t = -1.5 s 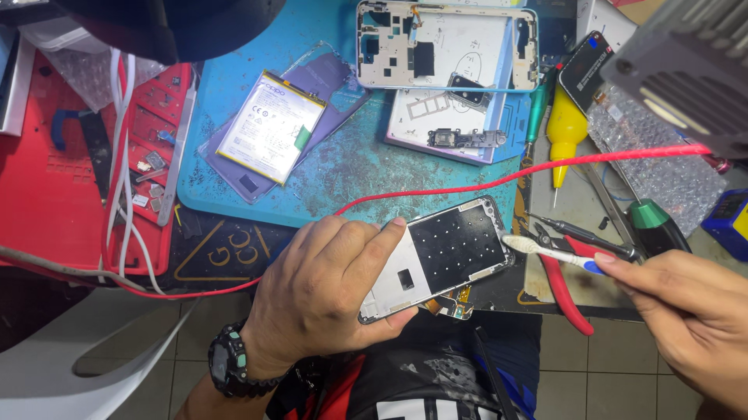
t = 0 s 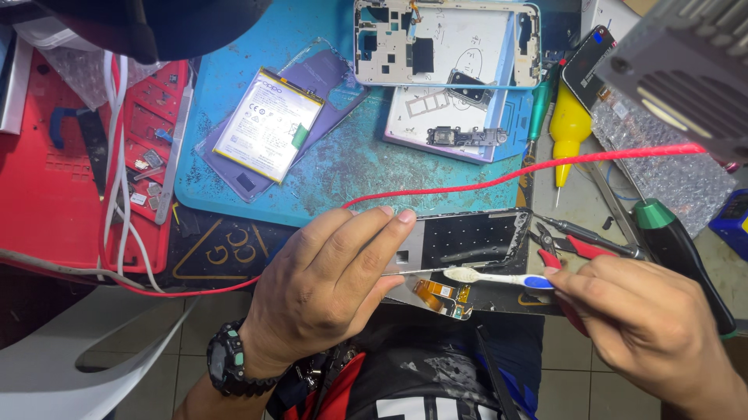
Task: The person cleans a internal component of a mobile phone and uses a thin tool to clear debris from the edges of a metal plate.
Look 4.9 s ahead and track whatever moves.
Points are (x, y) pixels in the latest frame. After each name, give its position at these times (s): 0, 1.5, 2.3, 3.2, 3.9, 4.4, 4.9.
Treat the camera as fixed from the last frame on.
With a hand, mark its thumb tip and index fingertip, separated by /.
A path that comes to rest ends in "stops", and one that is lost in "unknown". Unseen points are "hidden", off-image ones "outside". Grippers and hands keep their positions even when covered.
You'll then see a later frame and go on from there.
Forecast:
white and blue toothbrush: (521, 280) (595, 274) (598, 241) (582, 233) (598, 285) (601, 235) (485, 286)
left hand: (398, 278)/(409, 220) (394, 282)/(401, 216) (394, 282)/(400, 212) (401, 285)/(399, 204) (398, 283)/(401, 208) (396, 284)/(405, 214) (399, 287)/(393, 223)
right hand: (579, 297)/(569, 276) (651, 281)/(638, 263) (673, 275)/(662, 252) (661, 259)/(657, 244) (664, 298)/(655, 273) (650, 267)/(638, 244) (554, 302)/(540, 275)

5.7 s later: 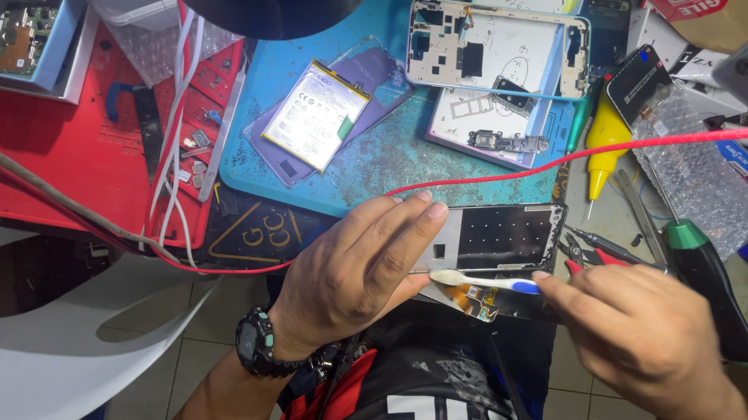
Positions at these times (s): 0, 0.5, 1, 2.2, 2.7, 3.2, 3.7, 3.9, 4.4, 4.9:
white and blue toothbrush: (505, 283) (623, 311) (596, 288) (640, 246) stops
long metal tweezers: (642, 218) (642, 218) (642, 218) (642, 218) (635, 214) (731, 218) (696, 262) (683, 293) (624, 356) (600, 389)
left hand: (429, 279)/(437, 207) (429, 284)/(434, 202) (428, 289)/(432, 196) (429, 275)/(441, 199) (428, 275)/(441, 202) (429, 276)/(439, 201) (429, 276)/(440, 203) (425, 279)/(445, 204) (448, 312)/(453, 246) (475, 385)/(483, 374)
right hand: (582, 318)/(556, 283) (689, 329)/(679, 304) (662, 300)/(651, 280) (608, 282)/(618, 268) (653, 230)/(663, 231) (717, 216)/(716, 219) (688, 267)/(710, 253) (633, 286)/(648, 270) (568, 351)/(580, 337) (565, 390)/(564, 367)

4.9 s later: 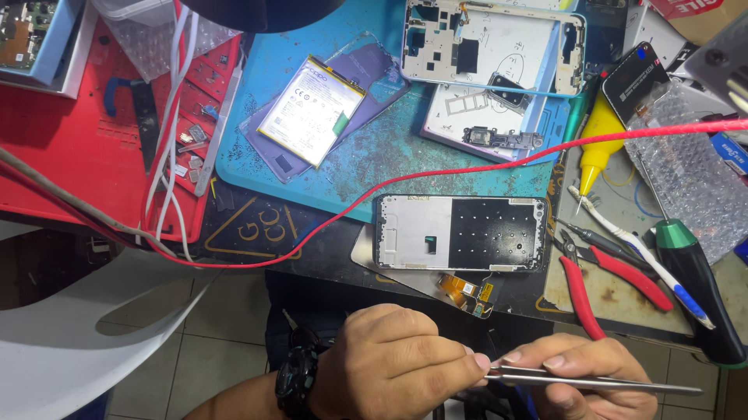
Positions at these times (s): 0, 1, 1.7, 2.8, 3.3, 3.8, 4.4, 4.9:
long metal tweezers: (594, 383) (648, 277) (647, 260) (637, 245) (619, 249) (601, 264) (584, 246) (562, 245)
left hand: (470, 376)/(477, 365) (417, 281)/(422, 195) (420, 277)/(431, 209) (415, 276)/(433, 211) (416, 277)/(435, 212) (417, 280)/(434, 212) (415, 277)/(431, 210) (415, 279)/(427, 212)
right hand: (560, 384)/(559, 362) (616, 272)/(612, 268) (607, 264)/(609, 261) (587, 259)/(588, 256) (568, 260)/(569, 263) (544, 265)/(544, 262) (529, 253)/(531, 250) (508, 251)/(507, 250)

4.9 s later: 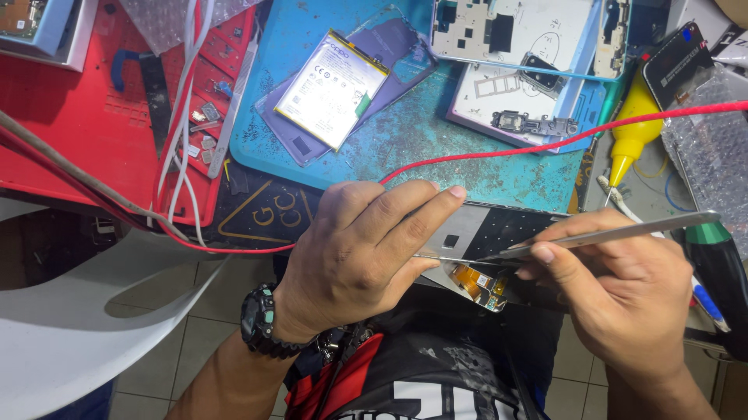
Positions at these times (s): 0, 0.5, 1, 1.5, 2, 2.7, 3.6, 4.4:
long metal tweezers: (602, 237) (611, 235) (601, 238) (595, 241) (578, 241) (565, 282) (616, 310) (513, 320)
right hand: (540, 241)/(539, 239) (547, 242)/(547, 238) (536, 245)/(536, 246) (531, 248)/(531, 246) (523, 250)/(521, 249) (507, 270)/(509, 261) (572, 285)/(585, 276) (511, 292)/(490, 267)

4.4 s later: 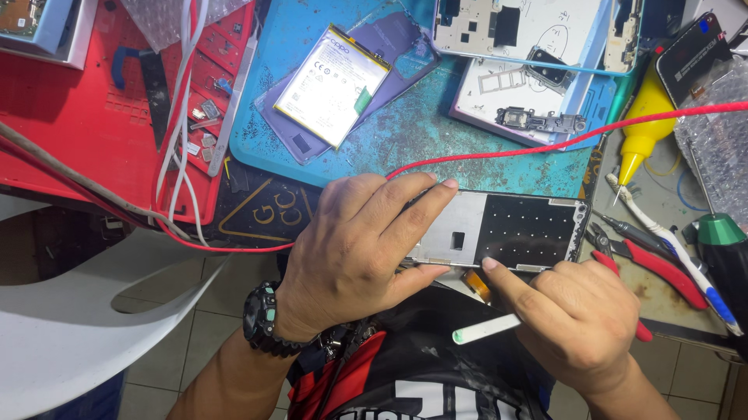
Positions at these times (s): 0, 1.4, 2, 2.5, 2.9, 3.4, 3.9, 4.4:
silver and black phone metal plate: (490, 230) (493, 234) (498, 235) (494, 244) stops
long metal tweezers: (514, 320) (703, 278) (660, 269) (593, 236) (587, 227) (598, 234) (596, 240) (594, 241)
left hand: (439, 274)/(450, 187) (454, 300)/(436, 174) (456, 295)/(440, 207) stops
right hand: (513, 292)/(491, 266) (683, 266)/(681, 261) (651, 267)/(641, 251) (533, 225)/(528, 206) (520, 220)/(515, 205) (539, 218)/(535, 207) (533, 221)/(530, 210) (533, 221)/(530, 212)

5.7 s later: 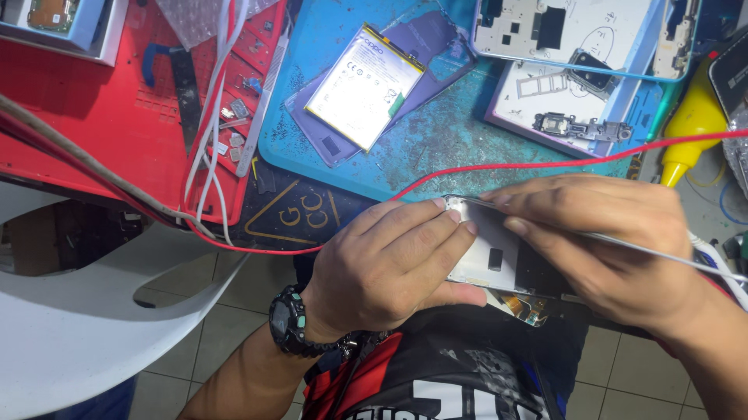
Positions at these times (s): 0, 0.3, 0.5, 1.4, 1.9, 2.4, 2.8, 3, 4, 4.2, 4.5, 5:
silver and black phone metal plate: (525, 259) (520, 260) (524, 242) (527, 240) (528, 251) (531, 249) (531, 249) (529, 249) (529, 251) (528, 253) (525, 253) (529, 248)
long metal tweezers: (608, 239) (587, 241) (618, 244) (677, 307) (708, 300) (701, 298) (672, 287) (693, 288) (697, 255) (699, 257) (703, 267) (714, 233)
left hand: (478, 297)/(466, 230) (477, 294)/(460, 235) (479, 282)/(456, 235) (462, 293)/(456, 290) (471, 301)/(481, 238) (482, 299)/(481, 228) (481, 298)/(481, 227) (480, 299)/(478, 229) (483, 296)/(480, 226) (485, 298)/(478, 228) (480, 297)/(477, 227) (475, 296)/(480, 229)
right hand: (517, 225)/(512, 212) (502, 229)/(490, 213) (541, 231)/(528, 222) (632, 283)/(625, 273) (639, 252)/(636, 242) (632, 247)/(627, 235) (592, 245)/(593, 232) (615, 245)/(615, 235) (626, 233)/(617, 230) (636, 233)/(625, 230) (650, 241)/(634, 239) (651, 220)/(638, 221)

